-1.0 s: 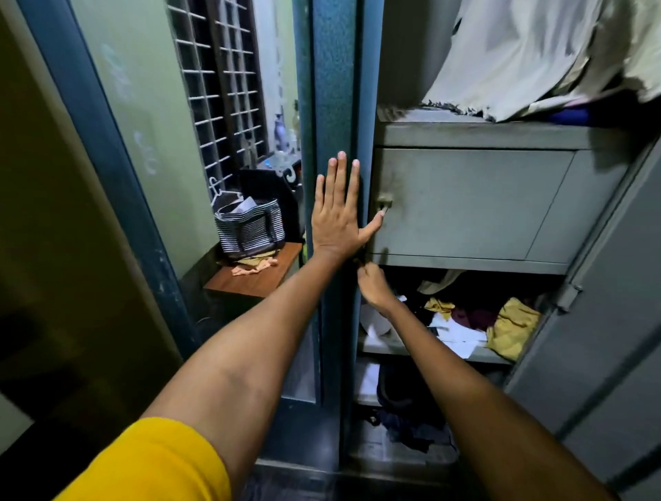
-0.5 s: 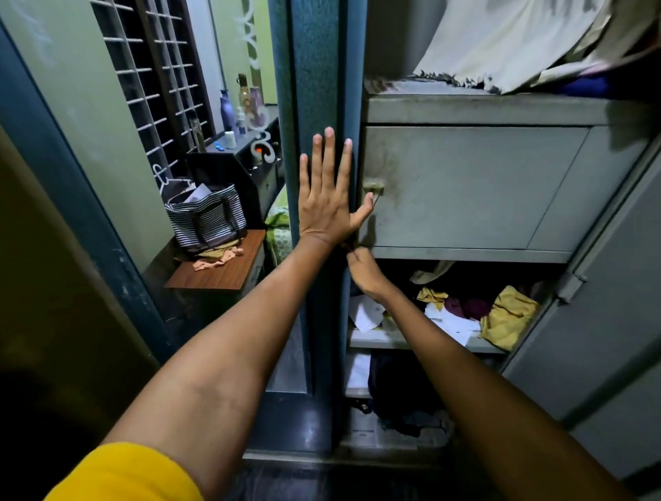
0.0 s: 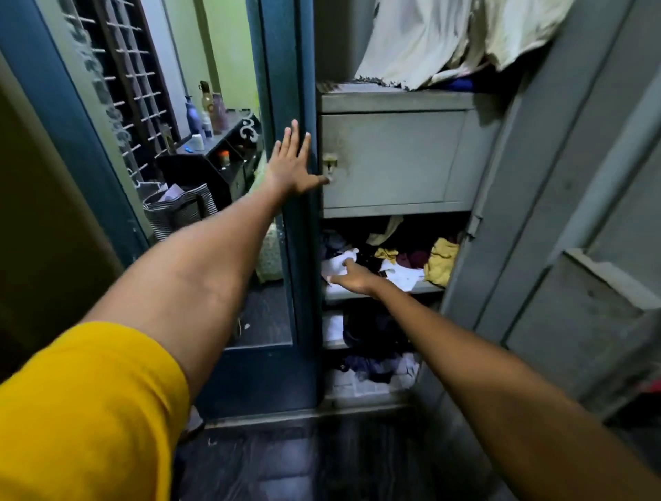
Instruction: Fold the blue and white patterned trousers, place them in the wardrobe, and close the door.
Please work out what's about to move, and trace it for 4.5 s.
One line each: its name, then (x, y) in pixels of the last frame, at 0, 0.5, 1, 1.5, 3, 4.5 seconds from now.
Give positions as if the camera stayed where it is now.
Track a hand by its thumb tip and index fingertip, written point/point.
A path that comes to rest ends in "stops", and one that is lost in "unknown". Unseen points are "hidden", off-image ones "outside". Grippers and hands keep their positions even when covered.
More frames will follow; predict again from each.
teal metal wardrobe door with grey inner side: (558, 263) (558, 263) (521, 258) (477, 241) (401, 176) (410, 187)
left hand: (328, 182)/(304, 137) (354, 442)/(353, 432) outside/(445, 482) outside/(473, 457) (343, 163)/(312, 125) (338, 158)/(310, 130)
right hand: (327, 278)/(346, 266) (403, 430)/(410, 419) (575, 485)/(586, 469) (544, 465)/(554, 420) (338, 262)/(341, 224) (343, 240)/(333, 229)

